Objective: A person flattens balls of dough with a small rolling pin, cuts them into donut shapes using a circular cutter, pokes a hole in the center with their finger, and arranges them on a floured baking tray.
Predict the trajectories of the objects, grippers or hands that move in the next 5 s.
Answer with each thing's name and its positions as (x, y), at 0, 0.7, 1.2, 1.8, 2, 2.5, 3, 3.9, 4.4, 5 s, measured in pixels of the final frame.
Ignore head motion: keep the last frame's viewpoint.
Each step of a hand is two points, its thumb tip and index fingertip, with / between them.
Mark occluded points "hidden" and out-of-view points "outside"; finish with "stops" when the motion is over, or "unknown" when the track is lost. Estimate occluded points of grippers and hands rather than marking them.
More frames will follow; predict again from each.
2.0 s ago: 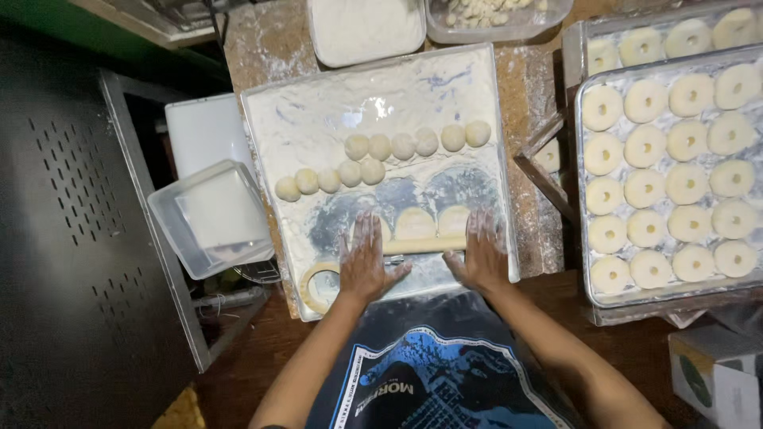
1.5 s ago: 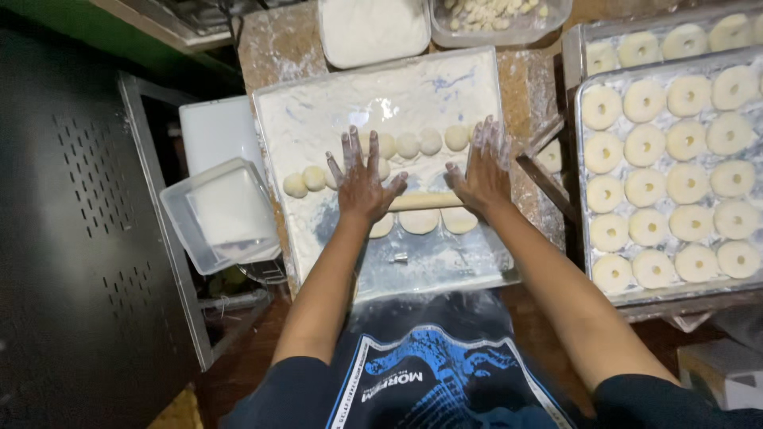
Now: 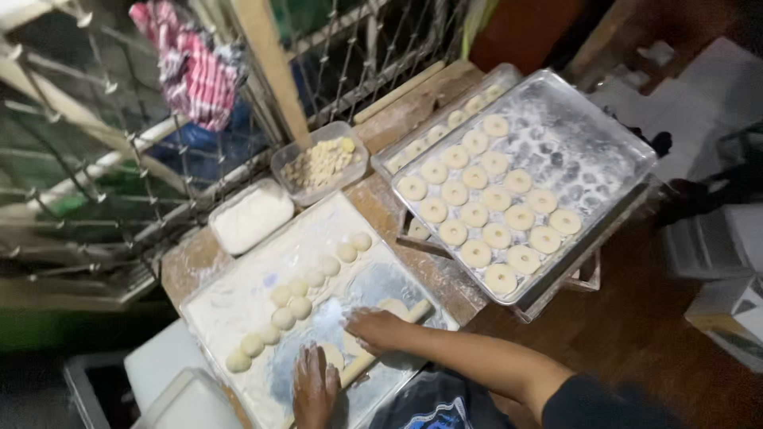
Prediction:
wooden rolling pin: (380, 347) (380, 347) (380, 347) (380, 347) (380, 347) (380, 347) (380, 347) (380, 347) (380, 347) (348, 353)
flattened dough disc: (328, 357) (328, 361) (329, 361) (324, 365) (319, 373) (315, 369) stops
flattened dough disc: (393, 311) (393, 311) (393, 311) (393, 311) (393, 311) (390, 319) (386, 316) (375, 320) stops
left hand: (334, 370)/(316, 348) (323, 366)/(317, 364) (329, 363)/(325, 360) (321, 373)/(314, 364) (315, 380)/(308, 372) (315, 373)/(300, 361) (377, 364)/(363, 334) (386, 374)/(362, 336) (378, 396)/(363, 365) (327, 396)/(322, 384)
right hand: (356, 349)/(338, 330) (361, 341)/(352, 323) (357, 333)/(347, 323) (357, 340)/(348, 321) (376, 351)/(369, 329) (398, 335)/(387, 314) (386, 321)/(384, 308) (385, 341)/(378, 316) (401, 346)/(393, 318) (412, 331)/(406, 320)

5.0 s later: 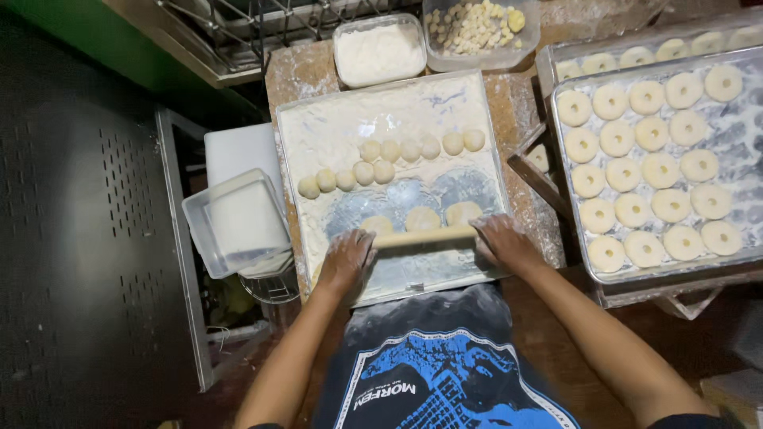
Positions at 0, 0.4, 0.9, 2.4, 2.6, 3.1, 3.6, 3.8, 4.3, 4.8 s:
wooden rolling pin: (424, 236) (426, 223) (431, 227) (430, 272) stops
cream ring-shaped dough cutter: (338, 284) (338, 284) (338, 284) (381, 238) (367, 232) (365, 243) (372, 232) (371, 239) (357, 221) (368, 246)
flattened dough disc: (377, 228) (377, 228) (377, 228) (382, 236) (368, 228) (366, 235) (374, 226) (374, 233) (354, 207) (363, 239)
left hand: (376, 260)/(374, 248) (394, 263)/(377, 226) (406, 280)/(381, 234) (396, 271)/(380, 221) (390, 262)/(368, 220) (388, 258)/(358, 222) (391, 248)/(354, 217) (392, 247)/(353, 217) (385, 247)/(344, 219) (393, 245)/(355, 217)
right hand: (479, 251)/(478, 237) (459, 243)/(472, 213) (446, 256)/(474, 227) (468, 274)/(479, 276) (468, 274)/(479, 275) (466, 276)/(476, 281) (467, 276)/(480, 281) (467, 277)/(479, 282) (470, 275)/(481, 276) (471, 279)/(483, 275)

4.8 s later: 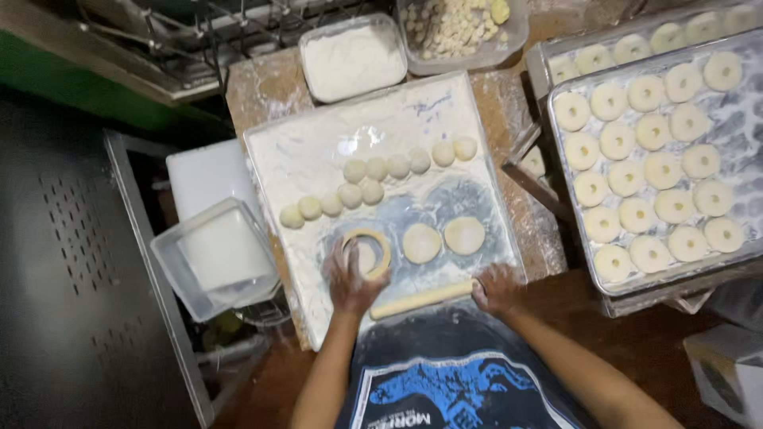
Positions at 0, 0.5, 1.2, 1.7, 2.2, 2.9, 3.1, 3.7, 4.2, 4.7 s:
cream ring-shaped dough cutter: (365, 255) (361, 204) (366, 251) (356, 219) (429, 237) (417, 245) (416, 239) (421, 247) (425, 255) (427, 232)
flattened dough disc: (361, 257) (363, 199) (363, 255) (350, 212) (357, 246) stops
flattened dough disc: (421, 243) (421, 243) (421, 243) (421, 243) (435, 238) (428, 246) (426, 237) (434, 246) (442, 254) (436, 234)
left hand: (392, 253)/(349, 228) (387, 245)/(340, 226) (391, 241)/(347, 218) (384, 250)/(340, 228) (435, 271)/(428, 227) (429, 262)/(411, 214) (432, 255)/(408, 211) (509, 204)/(492, 189) (427, 263)/(412, 233) (440, 258)/(419, 216)
right hand: (474, 276)/(486, 270) (477, 275)/(485, 264) (476, 272)/(484, 259) (472, 277)/(483, 267) (473, 280)/(483, 279) (459, 280)/(467, 267) (464, 280)/(469, 273) (466, 279)/(474, 261) (412, 246)/(402, 229) (481, 271)/(488, 265)

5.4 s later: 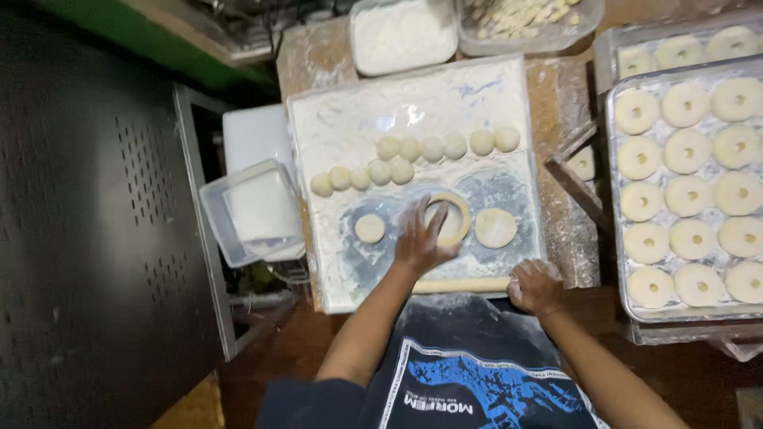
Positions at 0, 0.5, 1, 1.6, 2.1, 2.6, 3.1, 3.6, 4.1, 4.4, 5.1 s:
cream ring-shaped dough cutter: (445, 218) (436, 209) (434, 236) (468, 235) (461, 238) (493, 222) (461, 233) (505, 198) (484, 228) (497, 217) (338, 270)
flattened dough disc: (446, 220) (438, 207) (428, 234) (419, 213) stops
flattened dough disc: (495, 228) (495, 228) (495, 228) (495, 228) (471, 235) (498, 217) (465, 231) (506, 195) (486, 225) (497, 217) (488, 211)
left hand: (460, 250)/(439, 212) (454, 244)/(437, 208) (457, 248)/(432, 214) (484, 268)/(465, 223) (491, 260)/(486, 214) (490, 264)/(491, 216) (489, 250)/(487, 205) (486, 257)/(497, 208) (496, 251)/(509, 200) (504, 252)/(497, 209) (357, 300)/(333, 263)
right hand: (512, 286)/(519, 288) (515, 283)/(520, 286) (513, 284)/(519, 284) (506, 289)/(511, 285) (496, 296)/(498, 285) (490, 297)/(489, 281) (501, 296)/(495, 281) (489, 294)/(489, 277) (503, 278)/(510, 270) (497, 284)/(504, 278) (434, 306)/(434, 306)

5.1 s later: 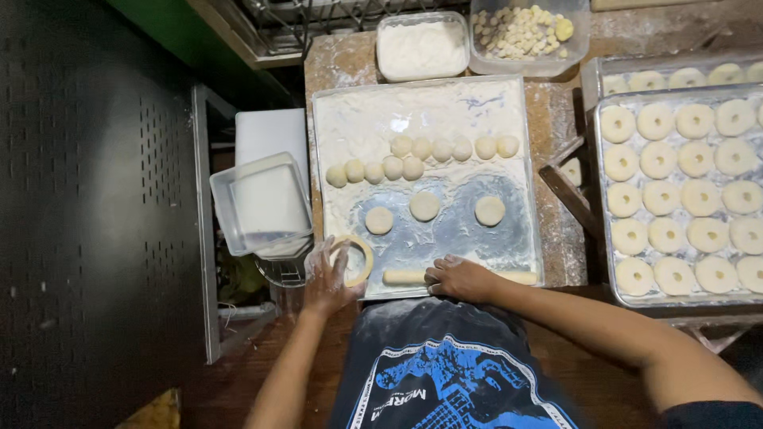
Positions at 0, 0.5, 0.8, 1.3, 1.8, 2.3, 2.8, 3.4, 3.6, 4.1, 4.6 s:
cream ring-shaped dough cutter: (348, 260) (359, 273) stops
small metal hole cutter: hidden (420, 272) (418, 254) (376, 226) (381, 229) (380, 228) (387, 222) (424, 211) (426, 211) (426, 212) (434, 210)
left hand: (367, 287)/(349, 247) (394, 275)/(393, 262) (405, 258)/(416, 251) (372, 226)/(379, 228) (380, 229)/(385, 230) (382, 228)/(385, 229) (389, 220)/(396, 223) (424, 209)/(429, 213) (426, 209)/(430, 212) (429, 209)/(434, 213) (437, 210)/(444, 214)
right hand: (441, 298)/(439, 297) (423, 278)/(418, 277) (425, 256)/(416, 251) (462, 255)/(461, 251) (479, 266)/(481, 265) (480, 265)/(483, 264) (483, 267)/(490, 275) stops

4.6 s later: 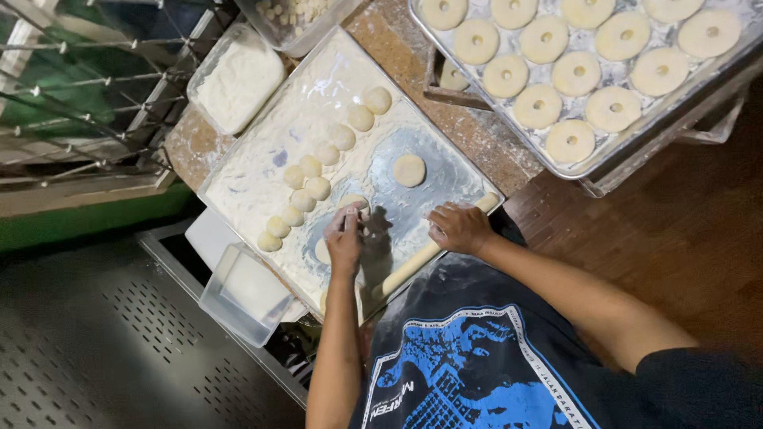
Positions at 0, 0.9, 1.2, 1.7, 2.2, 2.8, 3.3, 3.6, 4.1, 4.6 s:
flattened dough disc: (354, 209) (354, 209) (354, 209) (354, 209) (354, 205) (362, 207) (361, 235) (352, 241) (340, 246) (343, 240)
flattened dough disc: (409, 170) (409, 170) (409, 170) (409, 170) (408, 177) (429, 166) (565, 20) outside outside outside
small metal hole cutter: (356, 211) (410, 176) (411, 175) (408, 183) (403, 248) stops
left hand: (353, 215)/(364, 211) (407, 176)/(414, 176) (409, 174)/(417, 175) (406, 179)/(416, 183) (365, 217)/(364, 207) (370, 218)/(354, 202) (367, 242)/(349, 231) (361, 246)/(355, 246) (344, 239)/(333, 241) (343, 237)/(335, 241)
right hand: (432, 231)/(439, 232) (435, 233)/(437, 232) (435, 233)/(436, 232) (431, 181)/(435, 166) (409, 190)/(404, 168) (429, 175)/(423, 162) (574, 15)/(562, 8) outside outside outside

